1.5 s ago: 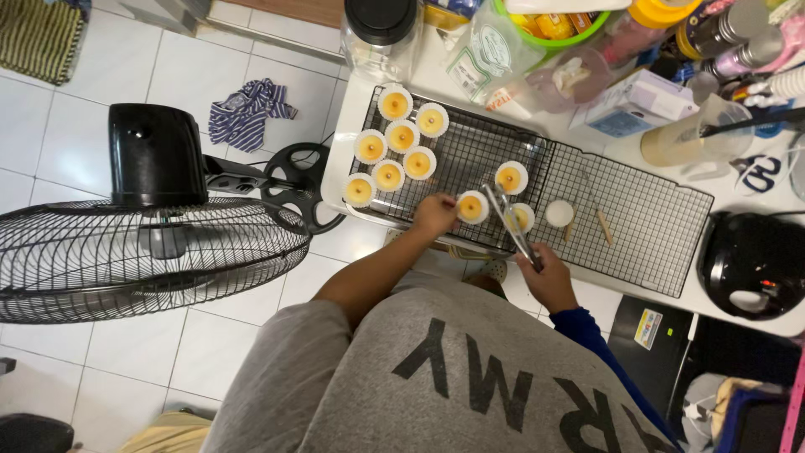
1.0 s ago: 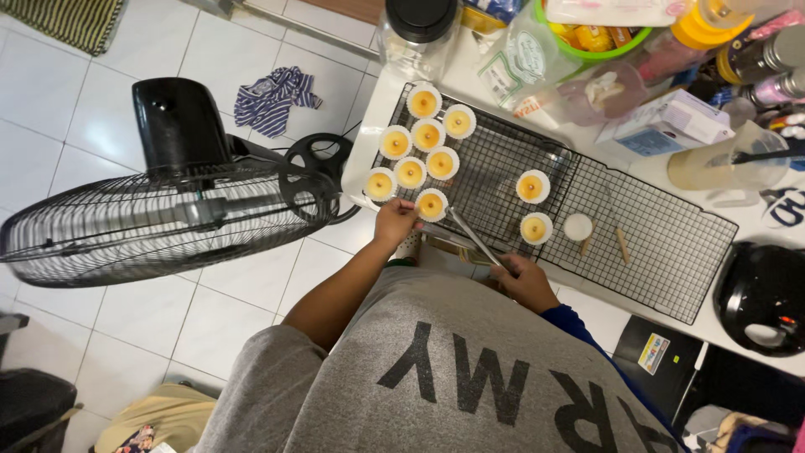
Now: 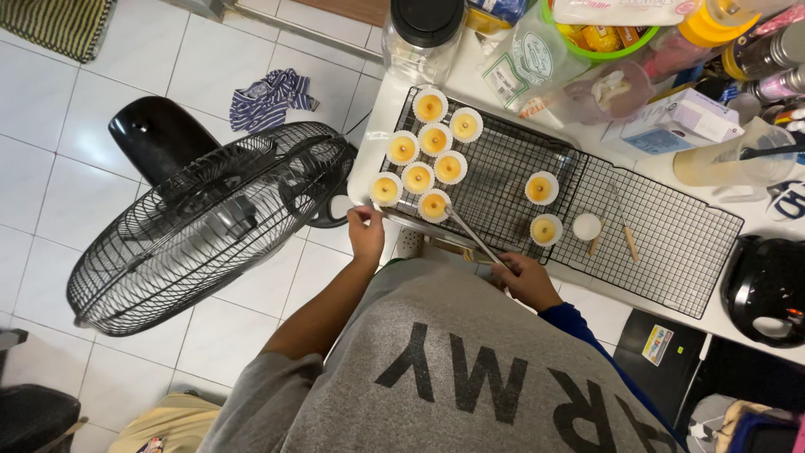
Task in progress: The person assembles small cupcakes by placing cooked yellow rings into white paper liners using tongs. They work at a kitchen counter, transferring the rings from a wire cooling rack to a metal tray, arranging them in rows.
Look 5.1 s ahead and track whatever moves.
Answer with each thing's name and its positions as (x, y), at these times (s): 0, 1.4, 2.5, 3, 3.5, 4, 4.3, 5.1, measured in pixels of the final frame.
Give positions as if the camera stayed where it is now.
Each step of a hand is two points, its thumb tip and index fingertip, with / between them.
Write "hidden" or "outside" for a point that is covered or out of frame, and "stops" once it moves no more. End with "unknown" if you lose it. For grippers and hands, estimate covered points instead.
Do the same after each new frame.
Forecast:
metal tongs: (478, 239) (530, 219) (497, 200) (501, 193) (502, 199) (497, 191) (494, 186) (498, 184)
yellow cupcake in white liner: (541, 189) (511, 176) (478, 156) stops
left hand: (378, 211)/(369, 210) (470, 236)/(463, 235) (452, 237)/(444, 238) (454, 237)/(446, 237) (449, 215)/(443, 208) (460, 153)/(461, 144) (461, 159)/(465, 144) (464, 156)/(467, 147)
right hand: (494, 267)/(495, 264) (531, 253)/(532, 256) (501, 229)/(499, 234) (505, 222)/(503, 227) (505, 230)/(504, 233) (507, 218)/(521, 209) stops

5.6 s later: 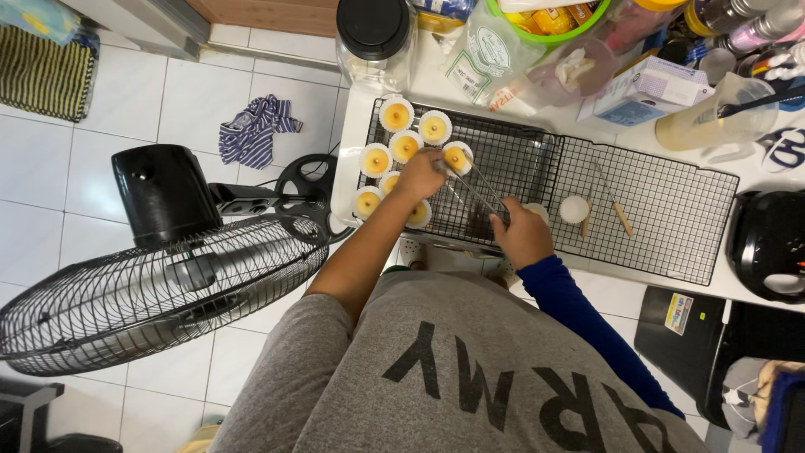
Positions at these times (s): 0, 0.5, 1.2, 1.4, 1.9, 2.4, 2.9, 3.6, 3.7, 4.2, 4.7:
metal tongs: (474, 190) (495, 189) (495, 192) (515, 186) (570, 219) (583, 251) (584, 250) (583, 249) (584, 246) (559, 236) (529, 234)
yellow cupcake in white liner: (536, 214) (536, 214) (536, 214) (536, 214) (536, 214) (540, 222) (536, 219) (530, 218) (524, 214) (484, 201) (484, 210)
left hand: (442, 166)/(442, 154) (442, 171)/(442, 152) (439, 167)/(441, 152) (445, 165)/(444, 159) (512, 218)/(507, 213) (523, 229)/(517, 221) (516, 227)/(511, 219) (510, 219)/(507, 213) (502, 216)/(499, 211) (476, 210)/(467, 205) (478, 233)/(480, 235)
right hand: (493, 217)/(503, 208) (502, 217)/(513, 215) (503, 216)/(508, 218) (521, 218)/(524, 214) (573, 252)/(583, 247) (600, 284)/(609, 266) (601, 278)/(609, 259) (604, 277)/(612, 264) (605, 274)/(611, 259) (575, 260)/(576, 255) (549, 256)/(548, 256)

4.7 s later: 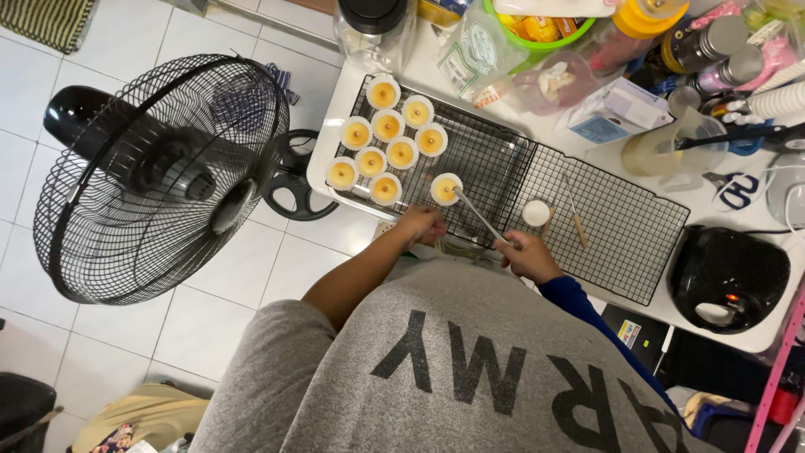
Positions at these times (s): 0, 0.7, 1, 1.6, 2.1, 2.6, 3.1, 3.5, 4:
metal tongs: (483, 219) (454, 209) (449, 208) (450, 207) (445, 208) (443, 207) (483, 208) (581, 229) (626, 231)
yellow cupcake in white liner: (445, 189) (416, 179) (414, 179) (410, 177) (410, 179) (410, 179) (417, 174) stops
left hand: (440, 217)/(442, 219) (429, 208)/(433, 204) (427, 208)/(432, 204) (425, 209)/(422, 203) (427, 213)/(418, 202) (427, 213)/(419, 205) (453, 216)/(450, 219) (512, 217)/(505, 226) (540, 234)/(535, 232)
right hand: (496, 242)/(498, 244) (469, 232)/(470, 236) (464, 232)/(467, 237) (463, 230)/(466, 234) (460, 230)/(463, 234) (459, 230)/(462, 235) (496, 241)/(499, 241) (574, 267)/(581, 264) (616, 260)/(640, 252)

